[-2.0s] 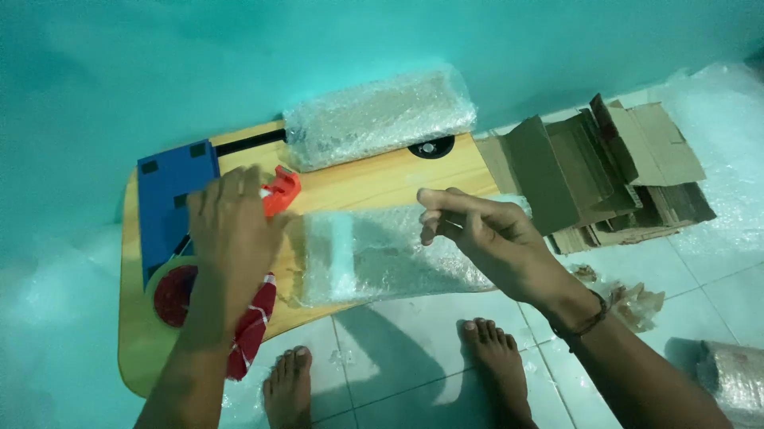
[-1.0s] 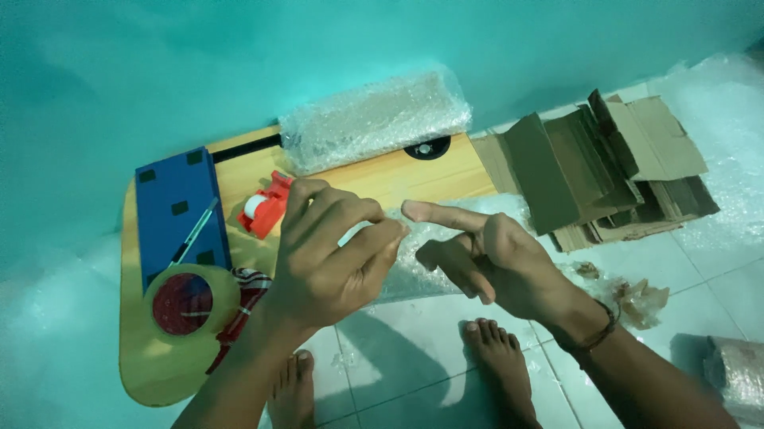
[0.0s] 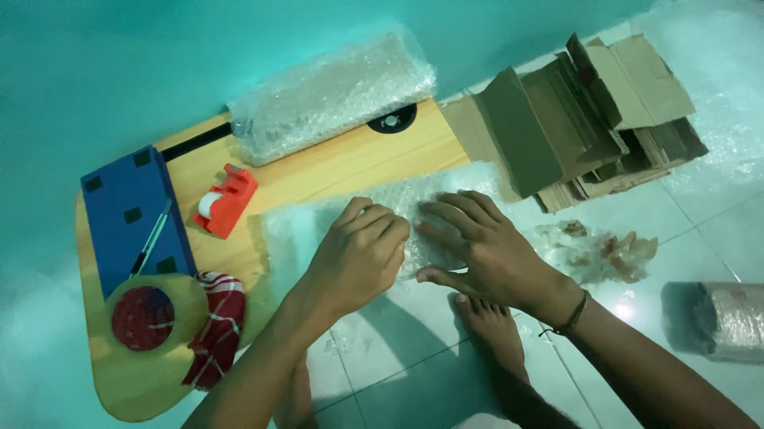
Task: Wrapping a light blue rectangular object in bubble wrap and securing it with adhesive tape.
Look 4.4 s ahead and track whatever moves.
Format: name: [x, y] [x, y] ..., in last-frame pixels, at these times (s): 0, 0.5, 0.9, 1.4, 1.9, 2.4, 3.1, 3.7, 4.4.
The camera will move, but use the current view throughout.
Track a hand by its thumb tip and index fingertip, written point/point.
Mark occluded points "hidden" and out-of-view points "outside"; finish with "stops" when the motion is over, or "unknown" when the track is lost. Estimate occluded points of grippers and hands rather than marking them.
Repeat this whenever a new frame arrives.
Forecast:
bubble-wrapped light blue rectangular object: [388, 232] [389, 227] [388, 229] [383, 231] [379, 232] [378, 232] [375, 230] stops
left hand: [404, 235]/[410, 236] [401, 248]/[406, 246] [398, 256]/[408, 252] [404, 267]/[414, 257] [397, 281]/[422, 258] [404, 277]/[423, 251] [387, 307]/[406, 275] [329, 261]/[327, 237] [340, 267]/[339, 234]
right hand: [419, 276]/[414, 226] [416, 274]/[411, 218] [415, 274]/[409, 225] [414, 276]/[409, 224] [419, 273]/[412, 227] [418, 270]/[408, 224] [431, 280]/[401, 239] [409, 271]/[412, 239] [402, 273]/[405, 243]

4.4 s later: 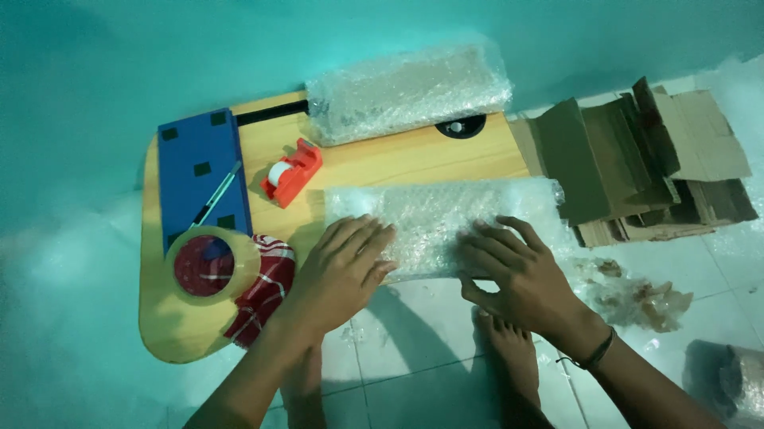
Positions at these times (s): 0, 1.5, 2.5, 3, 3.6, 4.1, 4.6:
red tape dispenser: [292, 173] [370, 207] [391, 225] [382, 219] [389, 225] [397, 235] [285, 166]
left hand: [395, 262]/[398, 230] [340, 223]/[350, 187] [346, 218]/[374, 195] [339, 215]/[364, 184] [351, 227]/[372, 190] [356, 241]/[377, 197] [274, 199]/[261, 162]
right hand: [452, 279]/[460, 250] [442, 246]/[435, 198] [427, 254]/[429, 251] [435, 252]/[435, 261] [438, 257]/[446, 262] [449, 266]/[469, 273] [490, 247]/[457, 237]

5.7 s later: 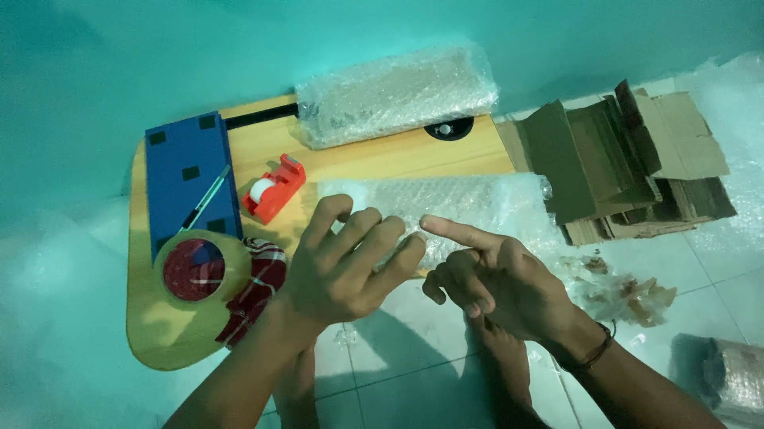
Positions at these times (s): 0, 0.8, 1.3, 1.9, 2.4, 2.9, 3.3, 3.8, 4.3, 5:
piece of clear tape: [421, 229] [366, 206] [351, 216] [353, 217] [368, 221] [369, 227] hidden hidden hidden hidden
left hand: [408, 233]/[414, 234] [366, 225]/[361, 220] [348, 227]/[349, 228] [344, 227]/[346, 233] [361, 221]/[356, 233] [358, 231]/[356, 241] [360, 233]/[363, 236] [352, 232]/[361, 228] [355, 228]/[372, 220] [367, 256]/[376, 246]
right hand: [513, 239]/[423, 223] [407, 261]/[420, 250] [375, 267]/[382, 217] [374, 271]/[384, 219] [373, 271]/[383, 221] [372, 272]/[382, 212] [375, 270]/[374, 221] stops

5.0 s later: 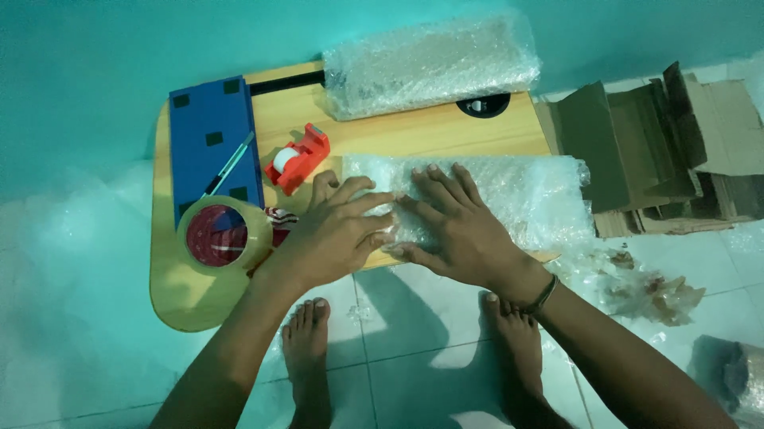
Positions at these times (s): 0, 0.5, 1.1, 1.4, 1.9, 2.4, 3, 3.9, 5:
bubble-wrapped light blue rectangular object: [466, 205] [467, 204] [474, 214] [478, 224] [476, 229] [472, 236] [453, 244] [455, 256] [442, 266]
left hand: [390, 234]/[399, 225] [380, 235]/[399, 207] [359, 209]/[345, 188] [377, 218]/[347, 196] [374, 217]/[336, 191] [379, 221]/[349, 187] [380, 191]/[377, 179] [409, 191]/[410, 196] [403, 175]/[414, 161]
right hand: [397, 250]/[400, 201] [395, 252]/[402, 195] [399, 246]/[417, 189] [407, 258]/[411, 200] [446, 211]/[445, 175] [436, 191]/[452, 168] [486, 210]/[462, 159] [501, 200]/[514, 234] [470, 179]/[454, 156]

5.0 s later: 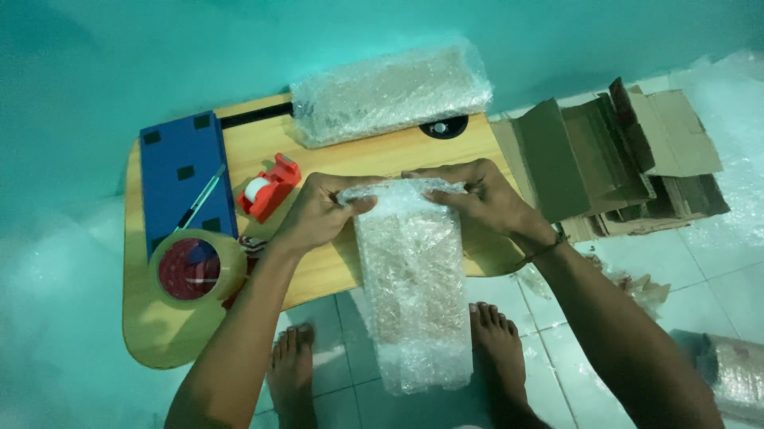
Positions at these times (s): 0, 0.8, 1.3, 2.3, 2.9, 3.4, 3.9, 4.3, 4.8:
bubble-wrapped light blue rectangular object: [413, 284] [414, 299] [413, 313] [421, 322] [412, 324] [415, 326] [419, 327] [418, 326] [423, 331]
red tape dispenser: [269, 187] [269, 187] [269, 187] [269, 187] [269, 187] [269, 187] [269, 187] [277, 184] [397, 214]
left hand: [371, 199]/[380, 185] [378, 205]/[391, 192] [370, 212]/[389, 206] [365, 226]/[384, 209] [375, 231]/[385, 210] [369, 226]/[385, 217] [370, 232]/[368, 230] [286, 205]/[257, 179] [409, 235]/[388, 209]
right hand: [432, 199]/[416, 179] [428, 203]/[415, 192] [422, 227]/[411, 198] [418, 223]/[405, 204] [413, 228]/[405, 221] [433, 229]/[387, 199] [429, 232]/[395, 222] [433, 232]/[390, 221] [442, 229]/[435, 231]

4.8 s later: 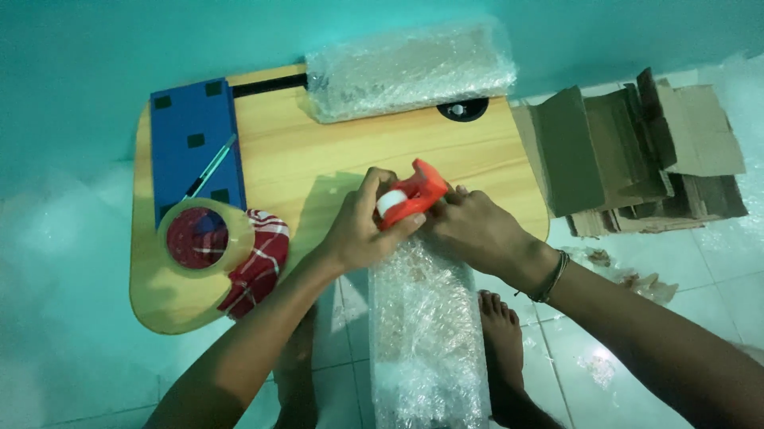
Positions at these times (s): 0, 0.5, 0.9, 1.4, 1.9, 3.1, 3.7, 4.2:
red tape dispenser: [409, 197] [411, 205] [414, 210] [411, 212] [414, 213] [409, 201] stops
right hand: [452, 216]/[444, 218] [448, 220]/[456, 208] [475, 194]/[478, 174] [431, 202]/[441, 203] [444, 192]/[453, 204] [450, 182]/[452, 196] [456, 183]/[459, 197] [451, 187]/[452, 201]

